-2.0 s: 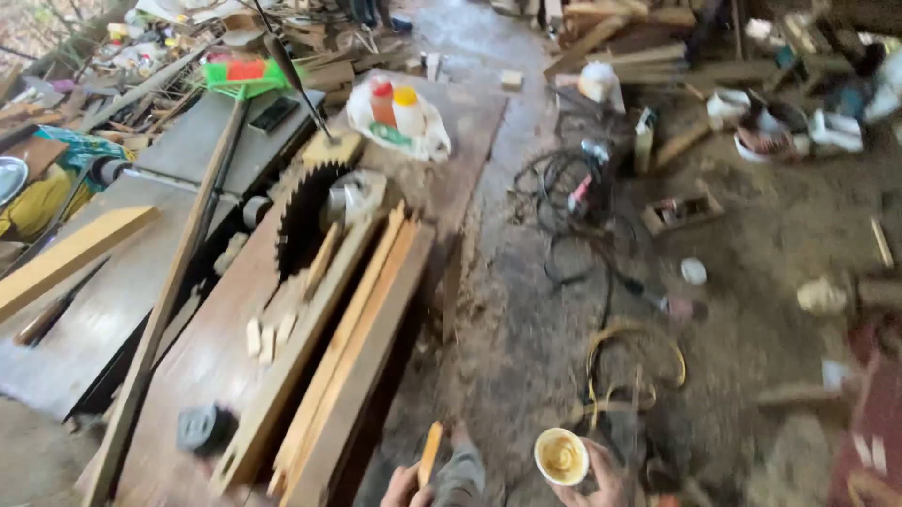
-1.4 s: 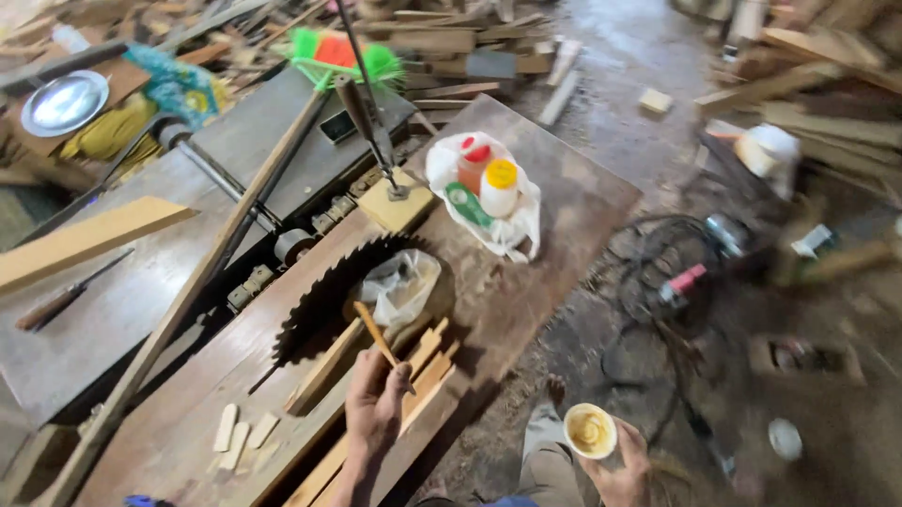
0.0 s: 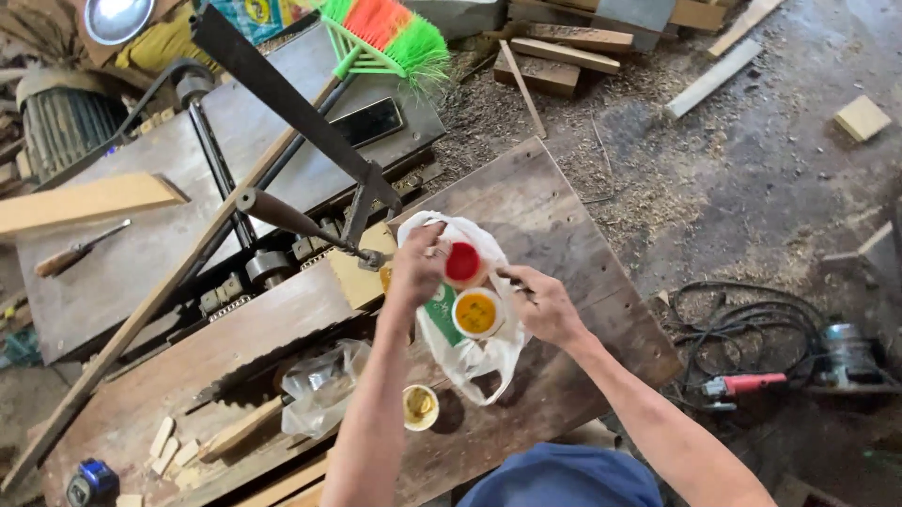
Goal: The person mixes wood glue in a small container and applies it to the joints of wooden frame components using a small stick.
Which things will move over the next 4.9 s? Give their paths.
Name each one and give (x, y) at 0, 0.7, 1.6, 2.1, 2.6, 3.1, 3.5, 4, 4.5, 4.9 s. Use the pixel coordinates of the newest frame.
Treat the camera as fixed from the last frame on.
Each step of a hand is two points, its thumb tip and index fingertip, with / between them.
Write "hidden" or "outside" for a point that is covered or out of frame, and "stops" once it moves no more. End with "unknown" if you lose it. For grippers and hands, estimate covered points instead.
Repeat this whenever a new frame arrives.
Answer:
plastic bottle of amber resin: (464, 270) (456, 244) (459, 435) (432, 463) (426, 466) (441, 452) (447, 432) (431, 449) (453, 423) (465, 413)
red screw cap: (461, 261) (424, 243) (432, 447) (405, 485) (403, 483) (419, 470) (427, 448) (413, 464) (401, 458) (414, 438)
white plastic bag: (465, 307) (474, 290) (457, 293) stops
left hand: (446, 245)/(444, 227) (454, 273)/(417, 235) (461, 481)/(431, 422) (409, 461)/(404, 460) (408, 460)/(400, 472) (441, 488)/(412, 461) (451, 502)/(413, 429) (402, 446)/(407, 463) (425, 473)/(389, 443) (419, 460)/(384, 443)
right hand: (515, 289)/(494, 266) (505, 292)/(484, 244) (452, 469)/(440, 397) (439, 459)/(421, 424) (434, 464)/(420, 431) (447, 459)/(431, 421) (447, 457)/(444, 400) (444, 440)/(430, 415) (451, 454)/(453, 391) (457, 449)/(462, 379)

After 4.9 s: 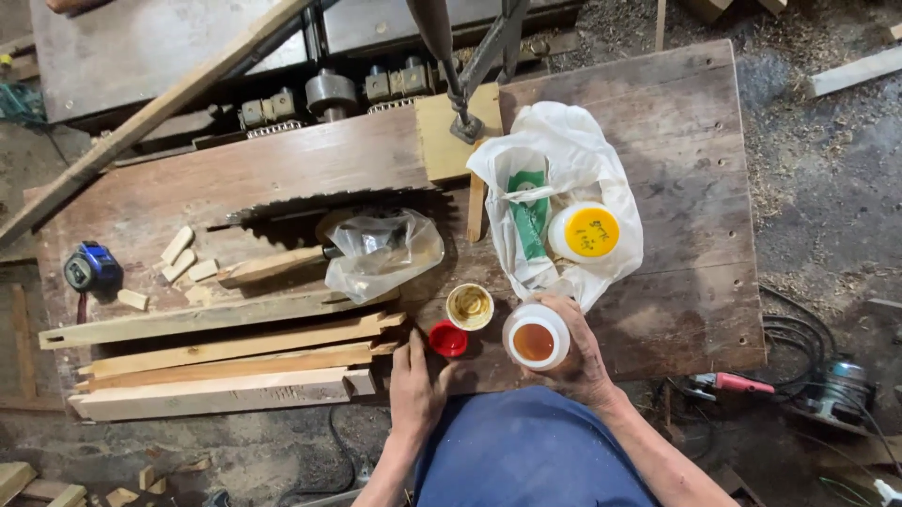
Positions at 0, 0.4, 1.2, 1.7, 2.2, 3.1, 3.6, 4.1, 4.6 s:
flat wooden stirring stick: (476, 201) (468, 190) (444, 327) (455, 334) (450, 330) (434, 333) (451, 329) (456, 328) (458, 326)
plastic bottle of amber resin: (538, 334) (534, 327) (540, 329) (538, 325) (526, 320) (526, 312) (523, 313) (523, 315) (514, 314)
left hand: (450, 358)/(418, 331) (473, 219)/(461, 198) (439, 350)/(446, 335) (457, 358)/(453, 343) (457, 359)/(451, 342) (441, 362)/(432, 337) (457, 355)/(451, 333) (461, 351)/(462, 331) (462, 350)/(455, 327)
right hand: (513, 366)/(544, 298) (513, 358)/(539, 291) (532, 362)/(544, 294) (535, 362)/(540, 292) (523, 361)/(528, 288) (534, 350)/(529, 281) (531, 349)/(528, 282) (530, 350)/(528, 282) (516, 346)/(519, 285)

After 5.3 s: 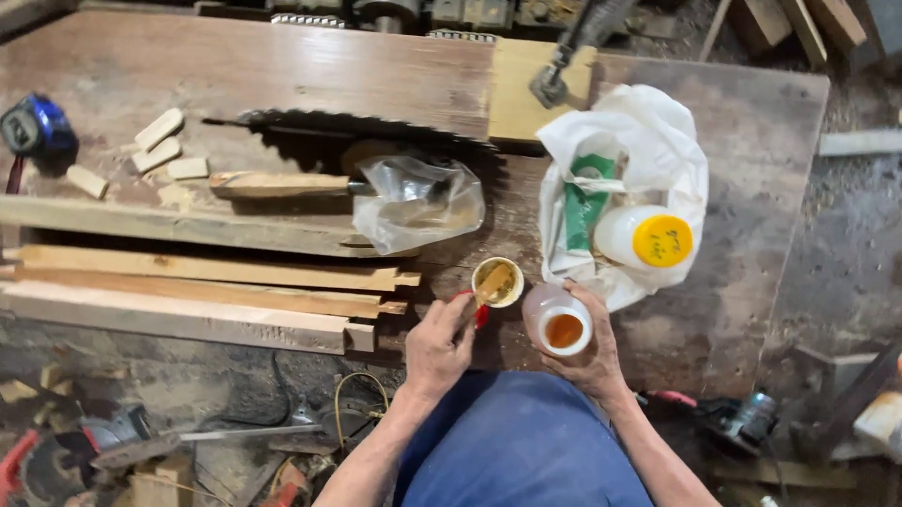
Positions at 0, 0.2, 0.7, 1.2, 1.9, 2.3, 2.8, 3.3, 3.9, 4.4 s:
flat wooden stirring stick: (486, 290) (484, 290) (485, 287) (478, 287) (461, 286) stops
plastic bottle of amber resin: (557, 317) (556, 317) (557, 318) (557, 318) (553, 326) (551, 328) (558, 329) (551, 324) (545, 321) (538, 321)
red screw cap: (476, 313) (476, 313) (476, 313) (476, 313) (476, 313) (489, 340) (556, 336) (564, 335) (560, 331) (546, 332)
left hand: (472, 320)/(471, 297) (469, 313)/(469, 294) (467, 305)/(468, 287) (453, 296)/(457, 284) (472, 348)/(447, 307) (485, 361)/(481, 317) (556, 370)/(548, 310) (581, 364)/(549, 325) (579, 358)/(546, 321) (534, 352)/(550, 315)
right hand: (531, 354)/(575, 290) (532, 352)/(575, 292) (530, 345)/(574, 290) (534, 347)/(575, 290) (528, 358)/(566, 294) (528, 363)/(559, 294) (522, 356)/(556, 297) (520, 338)/(552, 297) (519, 332)/(552, 296) (514, 332)/(549, 293)

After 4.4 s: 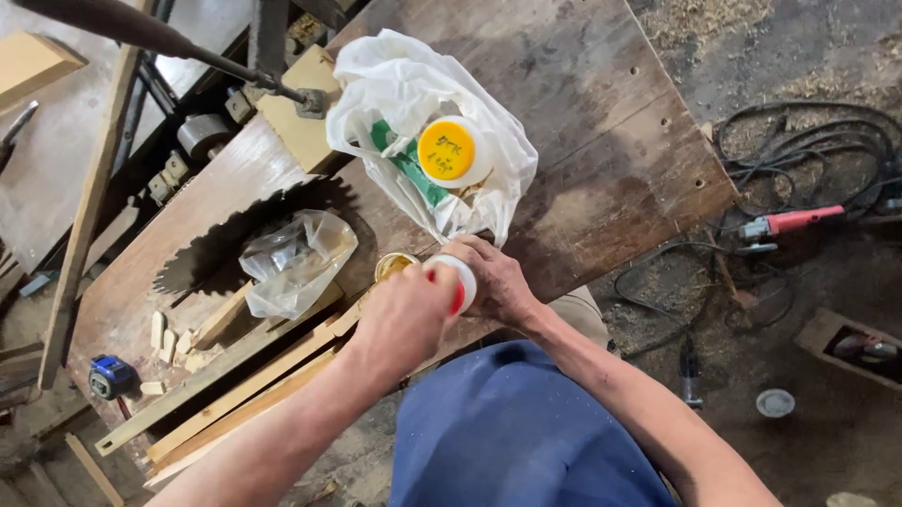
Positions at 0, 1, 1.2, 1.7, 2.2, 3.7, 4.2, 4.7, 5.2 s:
plastic bottle of amber resin: (457, 282) (456, 279) (456, 277) (456, 278) (460, 271) (416, 86) (438, 93) stops
red screw cap: (448, 292) (445, 286) (443, 281) (446, 285) (449, 283) (378, 83) (419, 72) stops
white plastic bottle: (457, 154) (457, 154) (457, 154) (457, 154) (457, 154) (457, 154) (457, 154) (449, 143) (495, 209)
yellow screw cap with writing: (445, 149) (445, 149) (445, 149) (445, 149) (445, 149) (445, 149) (445, 149) (424, 161) (459, 221)
white plastic bag: (433, 135) (433, 135) (433, 135) (433, 135) (433, 135) (452, 121) (448, 111) (447, 139) (439, 113)
left hand: (451, 315)/(438, 276) (448, 313)/(442, 274) (429, 290)/(452, 276) (453, 315)/(440, 273) (435, 306)/(456, 283) (383, 128)/(393, 56) (442, 163)/(437, 94) (460, 185)/(403, 130) (490, 249)/(457, 171)
right hand: (445, 305)/(443, 253) (447, 301)/(443, 250) (446, 305)/(444, 247) (451, 302)/(440, 248) (451, 302)/(442, 252) (454, 43)/outside (514, 75)/(489, 18) (502, 197)/(487, 109) (503, 271)/(457, 184)

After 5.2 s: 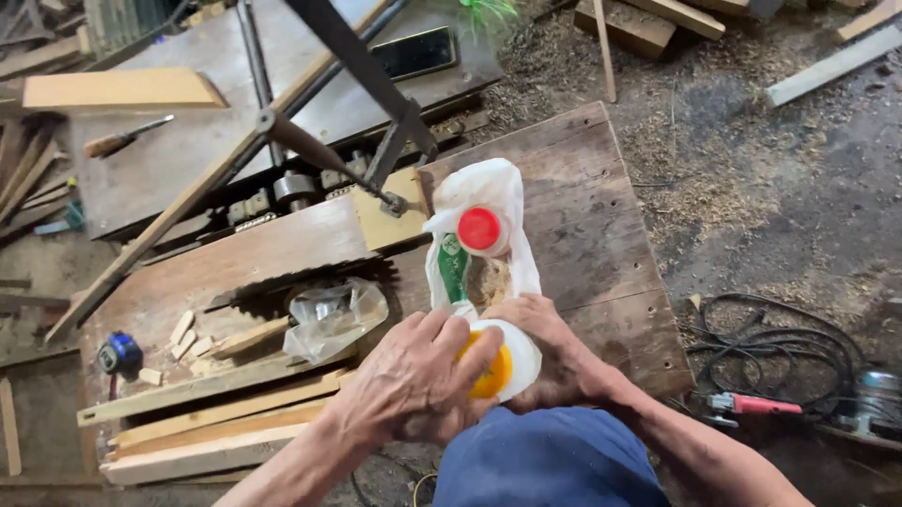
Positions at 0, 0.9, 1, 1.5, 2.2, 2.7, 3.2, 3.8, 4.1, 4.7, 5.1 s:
flat wooden stirring stick: (384, 366) (384, 366) (384, 366) (384, 366) (384, 366) (384, 366) (384, 366) (390, 365) (393, 366) (381, 378) (398, 387)
white plastic bottle: (507, 358) (431, 422) (422, 426) (425, 459) (418, 428) (411, 424) (447, 408) (459, 399) (461, 394) (462, 389) (470, 385)
yellow screw cap with writing: (483, 366) (400, 429) (389, 430) (399, 465) (393, 436) (391, 435) (406, 431) (410, 408) stops
left hand: (499, 395)/(492, 335) (421, 456)/(402, 402) (410, 446)/(389, 407) (401, 499)/(396, 453) (399, 458)/(386, 420) (397, 451)/(381, 423) (409, 457)/(395, 431) (374, 377)/(381, 365) (378, 380)/(382, 370) (370, 393)/(373, 383) (387, 406)/(389, 396)
right hand: (499, 401)/(485, 325) (426, 431)/(428, 390) (418, 434)/(421, 395) (421, 463)/(430, 427) (420, 433)/(428, 397) (410, 446)/(421, 394) (432, 438)/(457, 377) (454, 424)/(465, 370) (456, 421)/(467, 366) (458, 421)/(470, 363) (468, 422)/(477, 358)

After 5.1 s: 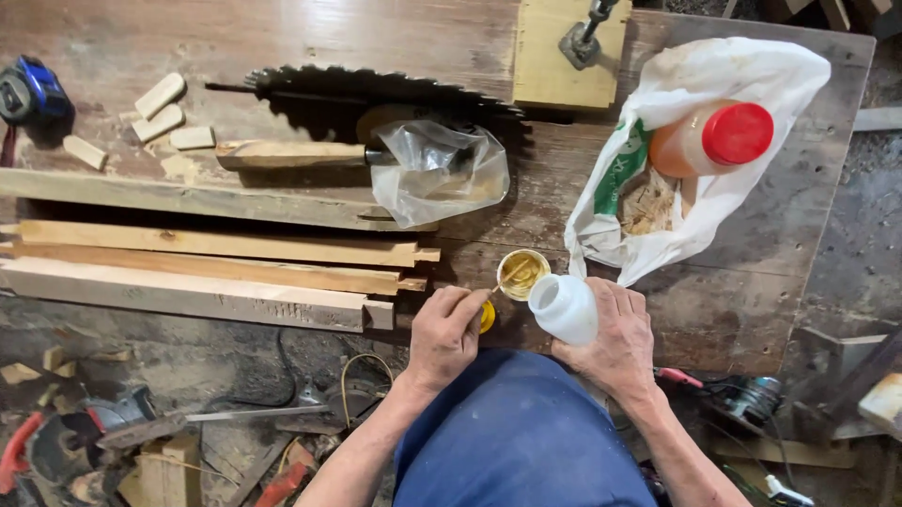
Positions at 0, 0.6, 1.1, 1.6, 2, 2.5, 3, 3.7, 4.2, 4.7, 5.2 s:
flat wooden stirring stick: (498, 287) (500, 294) (503, 290) (500, 293) (505, 296) (514, 300) (506, 289) (509, 279) (513, 287) (511, 284) (499, 291)
white plastic bottle: (567, 308) (578, 317) (588, 310) (587, 305) (581, 306) (577, 307) (593, 323) (572, 304) (629, 284) (622, 306) (584, 324)
left hand: (479, 305)/(486, 294) (480, 313)/(495, 300) (484, 318)/(490, 297) (489, 319)/(486, 293) (496, 320)/(492, 293) (510, 322)/(504, 296) (498, 310)/(501, 289) (491, 299)/(502, 282) (491, 311)/(502, 287) (498, 293)/(498, 291) (473, 296)/(485, 296)
right hand: (549, 345)/(588, 282) (561, 358)/(600, 291) (588, 358)/(610, 279) (586, 348)/(607, 274) (576, 347)/(600, 276) (572, 346)/(596, 278) (569, 355)/(610, 290) (557, 335)/(599, 278) (583, 304)/(654, 244) (586, 325)/(661, 281) (561, 346)/(611, 298)

